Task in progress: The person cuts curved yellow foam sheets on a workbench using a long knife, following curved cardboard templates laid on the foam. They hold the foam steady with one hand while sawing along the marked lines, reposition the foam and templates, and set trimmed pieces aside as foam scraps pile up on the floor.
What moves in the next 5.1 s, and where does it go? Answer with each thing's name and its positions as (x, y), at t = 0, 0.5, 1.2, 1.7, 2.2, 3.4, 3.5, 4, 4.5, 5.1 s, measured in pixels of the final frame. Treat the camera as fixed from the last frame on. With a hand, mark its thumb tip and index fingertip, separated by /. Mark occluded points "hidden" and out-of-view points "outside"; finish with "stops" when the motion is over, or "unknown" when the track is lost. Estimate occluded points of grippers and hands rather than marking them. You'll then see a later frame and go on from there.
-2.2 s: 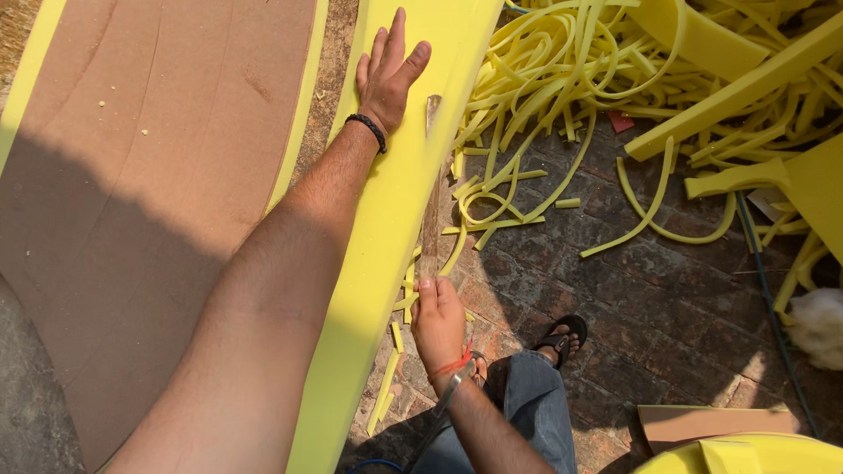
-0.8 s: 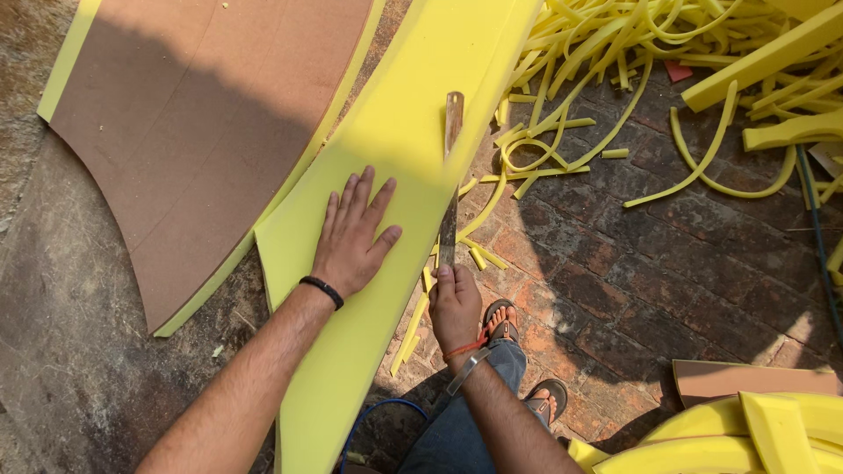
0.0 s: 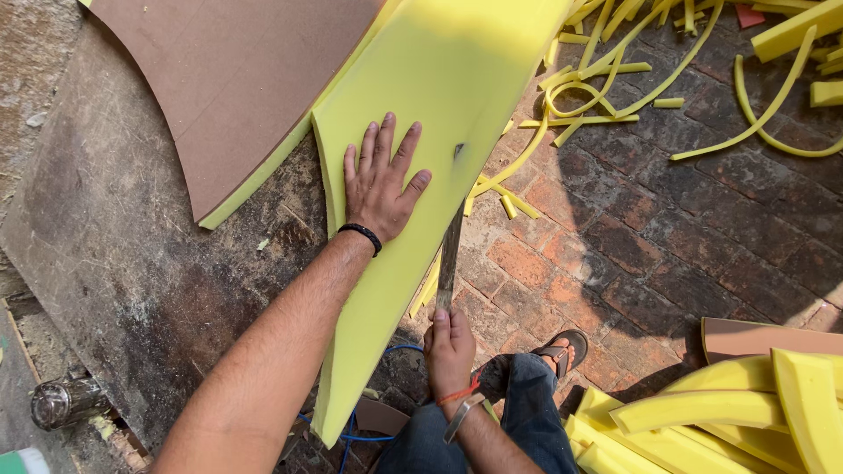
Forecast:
long metal knife blade: (450, 244) (442, 208) (396, 354) (388, 347) (377, 437) outside outside outside outside outside
large pointed yellow foam piece: (454, 66) (424, 198) (408, 259) (402, 277) (394, 231) outside stops
left hand: (428, 174)/(414, 127) (437, 150)/(424, 98) (386, 249)/(394, 189) (402, 255)/(404, 196) (409, 353)/(421, 270) (630, 289)/(689, 267) (639, 233)/(687, 203) outside outside outside
right hand: (442, 302)/(433, 310) (425, 326)/(415, 338) (383, 424)/(374, 430) (367, 451)/(357, 461) (383, 473)/outside outside/(830, 380) outside/(840, 356) outside outside outside

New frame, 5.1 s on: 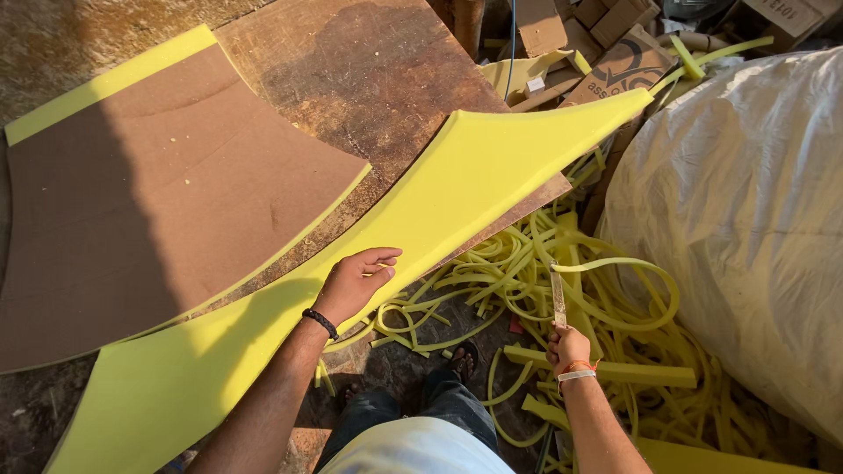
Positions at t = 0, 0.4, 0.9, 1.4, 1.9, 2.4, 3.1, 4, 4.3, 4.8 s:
long metal knife blade: (558, 300) (515, 274) (314, 256) (96, 254) (87, 249) stops
left hand: (392, 269)/(398, 252) (293, 265)/(305, 204) (274, 318)/(266, 293) (107, 412)/(118, 393) (42, 361)/(78, 332) outside outside outside outside outside
right hand: (559, 320)/(552, 317) (506, 294)/(506, 295) (307, 335)/(302, 337) (83, 320)/(92, 320) (77, 319)/(110, 304) (113, 280)/(128, 255) outside/(225, 463) (280, 440)/(292, 426) (297, 416)/(307, 402) (300, 392)/(310, 379)

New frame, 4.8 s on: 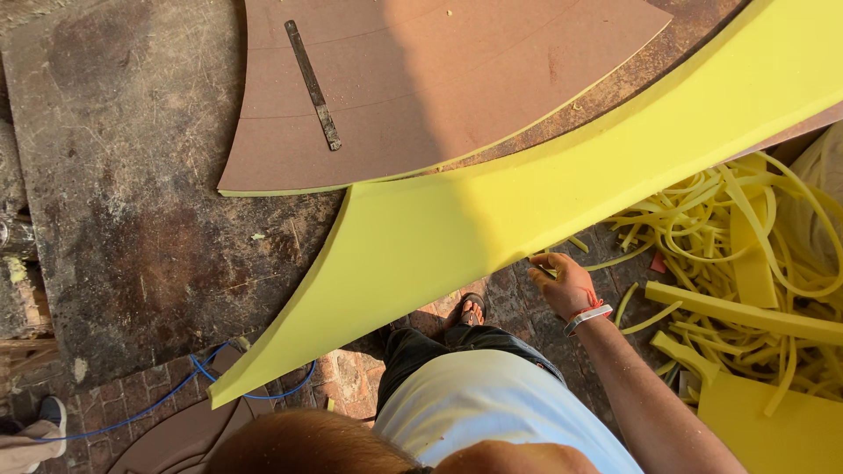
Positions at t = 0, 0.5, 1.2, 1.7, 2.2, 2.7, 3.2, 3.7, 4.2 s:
large pointed yellow foam piece: (566, 184) (566, 184) (569, 175) (563, 170) (560, 176) (566, 188) (597, 199) (541, 334) outside
left hand: (526, 441)/(572, 438) (442, 231)/(467, 237) (418, 251)/(415, 259) (395, 269)/(400, 275) (356, 327)/(308, 267) (329, 294)/(305, 294) (252, 292)/(258, 302) (194, 157)/(190, 174) (375, 232)/(349, 227)
right hand: (531, 272)/(534, 262) (543, 253)/(545, 249) (549, 228)/(548, 232) (545, 210)/(544, 219) (540, 215)/(538, 224) (554, 221)/(545, 227) (580, 238)/(564, 236) (480, 382)/(469, 350) outside

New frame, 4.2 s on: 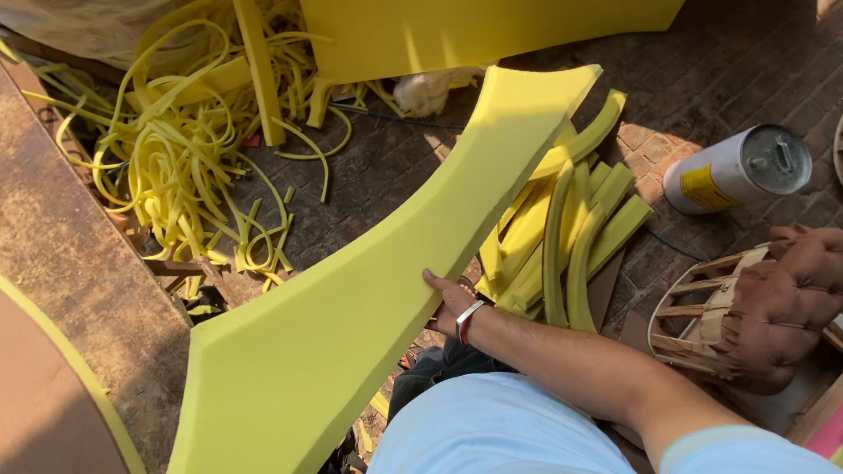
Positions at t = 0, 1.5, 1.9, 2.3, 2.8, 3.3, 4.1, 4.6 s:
large pointed yellow foam piece: (421, 244) (663, 159) (584, 174) (551, 195) (551, 205) (551, 214) (610, 196) outside
left hand: (170, 426)/(186, 455) (555, 285)/(541, 297) (475, 291)/(452, 302) (435, 314)/(412, 314) unknown
right hand: (426, 270)/(415, 279) (547, 288)/(549, 282) (498, 288)/(497, 297) (586, 194)/(587, 191) (576, 195)/(577, 196) (596, 209)/(588, 213) (546, 309)/(560, 314) (447, 242)/(447, 246)

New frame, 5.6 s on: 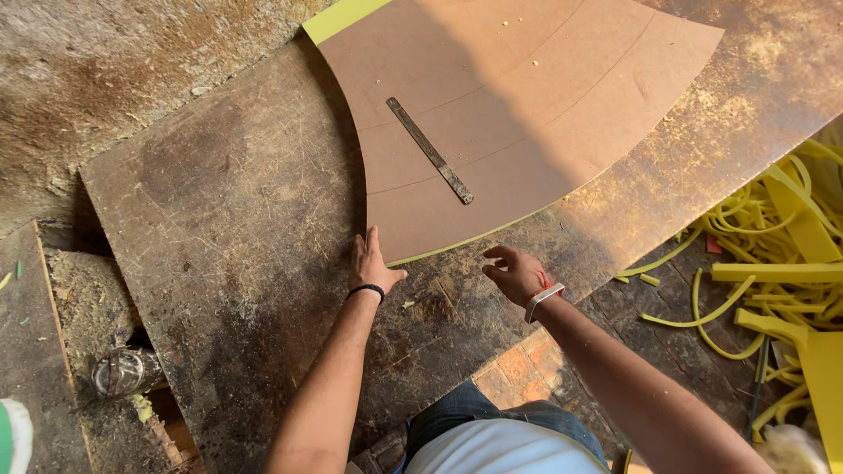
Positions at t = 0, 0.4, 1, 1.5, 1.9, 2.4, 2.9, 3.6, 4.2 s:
long metal knife blade: (429, 150) (428, 151) (484, 173) (550, 176) (405, 166) (314, 219) (428, 192) (596, 68) (614, 60)
wide cardboard-faced foam sheet: (501, 105) (505, 96) (509, 96) (442, 102) stops
left hand: (405, 273)/(373, 224) (404, 279)/(384, 236) (414, 319)/(395, 275) (398, 239)/(367, 221) (406, 208)/(371, 219) (401, 227)/(372, 232) (397, 230)/(373, 233) (382, 253)/(358, 259) (477, 148)/(447, 156)
right hand: (484, 268)/(488, 254) (465, 208)/(474, 194) (526, 231)/(525, 225) (592, 207)/(584, 208) (458, 166)/(443, 158) (378, 211)/(338, 209) (470, 172)/(436, 185) (632, 30)/(606, 50) (665, 8)/(632, 30)

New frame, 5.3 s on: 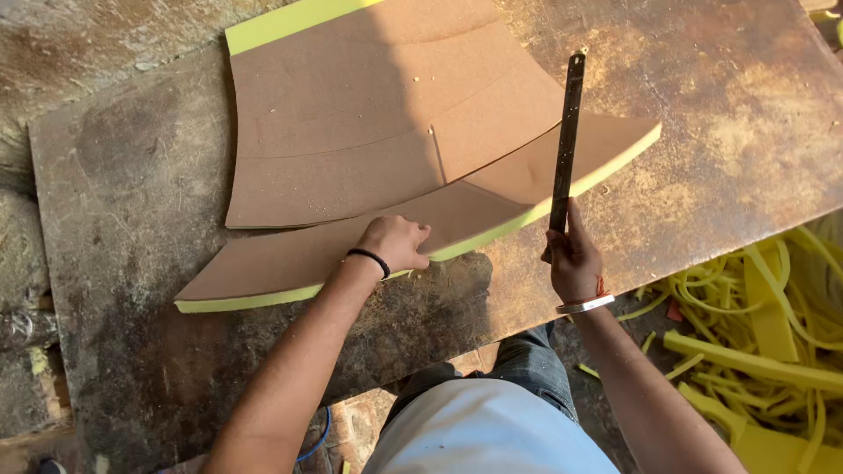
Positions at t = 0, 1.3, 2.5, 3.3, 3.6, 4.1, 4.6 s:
long metal knife blade: (566, 147) (575, 321) (675, 285) (627, 328) (617, 342) (619, 355) (637, 349)
curved cardboard-backed foam band: (428, 230) (471, 274) (471, 275) (472, 274) (474, 273) (471, 277) (501, 278)
left hand: (421, 264)/(423, 230) (445, 250)/(434, 247) (622, 293)/(607, 237) (605, 295)/(593, 236) (609, 291)/(600, 236) (606, 296)/(603, 249) (490, 310)/(487, 251)
right hand: (548, 236)/(569, 201) (552, 395)/(579, 366) (667, 336)/(652, 342) (628, 352)/(618, 364) (616, 381)/(606, 395) (607, 397)/(593, 404) (599, 363)/(583, 361)

